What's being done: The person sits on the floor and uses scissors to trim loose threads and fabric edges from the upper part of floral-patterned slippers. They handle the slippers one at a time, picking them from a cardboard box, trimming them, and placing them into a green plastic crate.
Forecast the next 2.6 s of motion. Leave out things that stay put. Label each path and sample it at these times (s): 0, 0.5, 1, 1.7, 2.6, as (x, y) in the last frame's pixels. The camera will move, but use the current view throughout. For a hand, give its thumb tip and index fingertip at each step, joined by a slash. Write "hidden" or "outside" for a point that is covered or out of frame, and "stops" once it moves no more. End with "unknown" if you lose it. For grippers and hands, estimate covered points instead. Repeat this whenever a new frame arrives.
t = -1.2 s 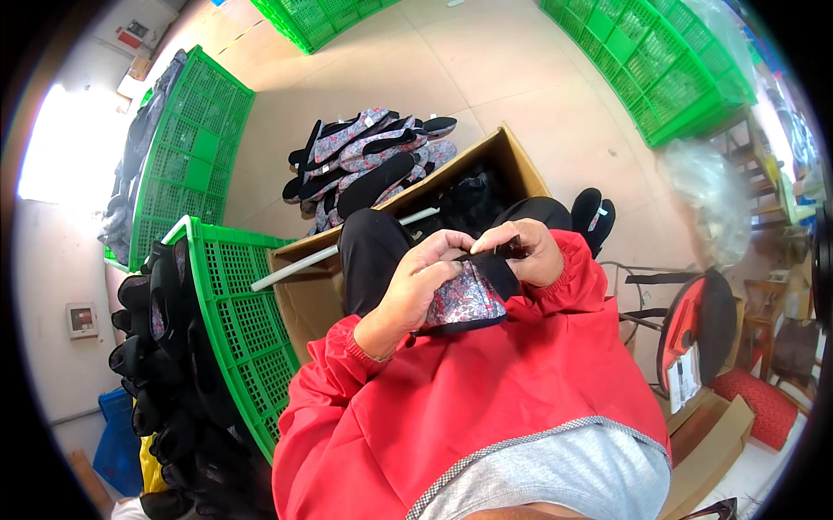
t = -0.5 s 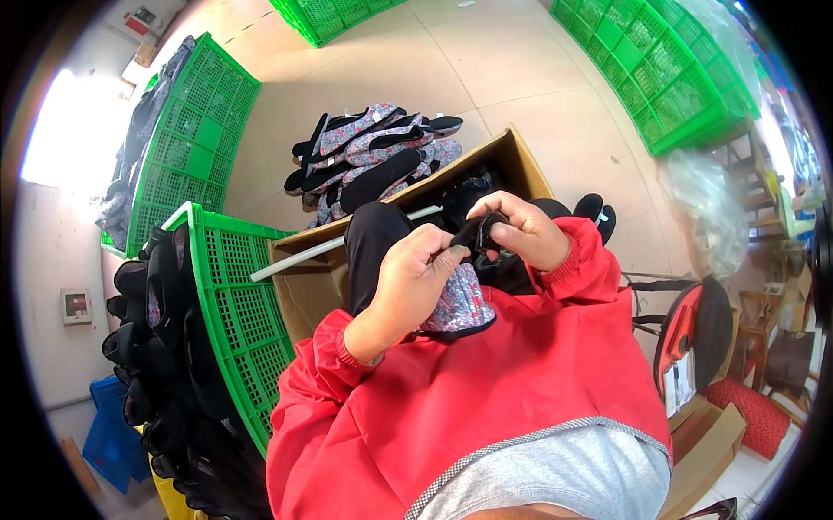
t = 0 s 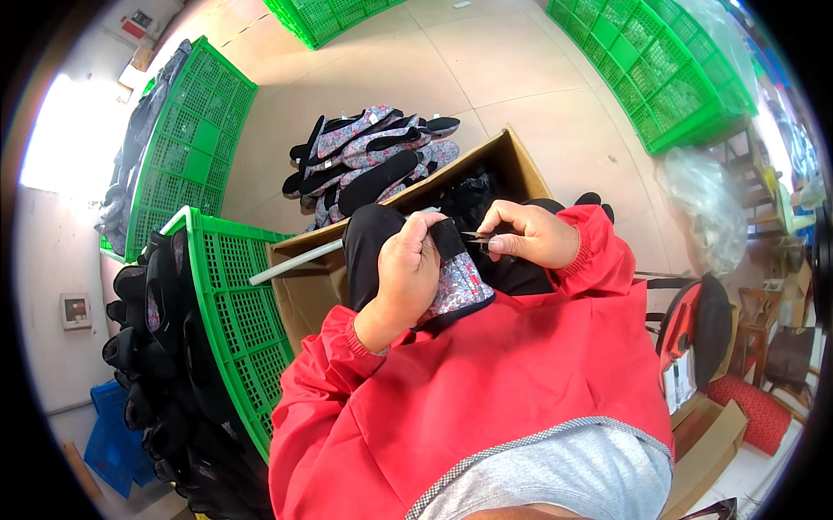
floral slipper with black strap: (453, 278) (453, 276) (438, 235) (389, 308) (387, 304)
small thread scissors: (482, 238) (474, 246) (496, 200) (433, 239) (432, 261)
left hand: (433, 228)/(442, 222) (440, 222)/(449, 222) (403, 233)/(407, 203) (400, 253)/(401, 245) (411, 232)/(405, 239)
right hand: (491, 244)/(487, 239) (479, 253)/(480, 238) (474, 221)/(470, 180) (416, 244)/(411, 238) (439, 251)/(432, 263)

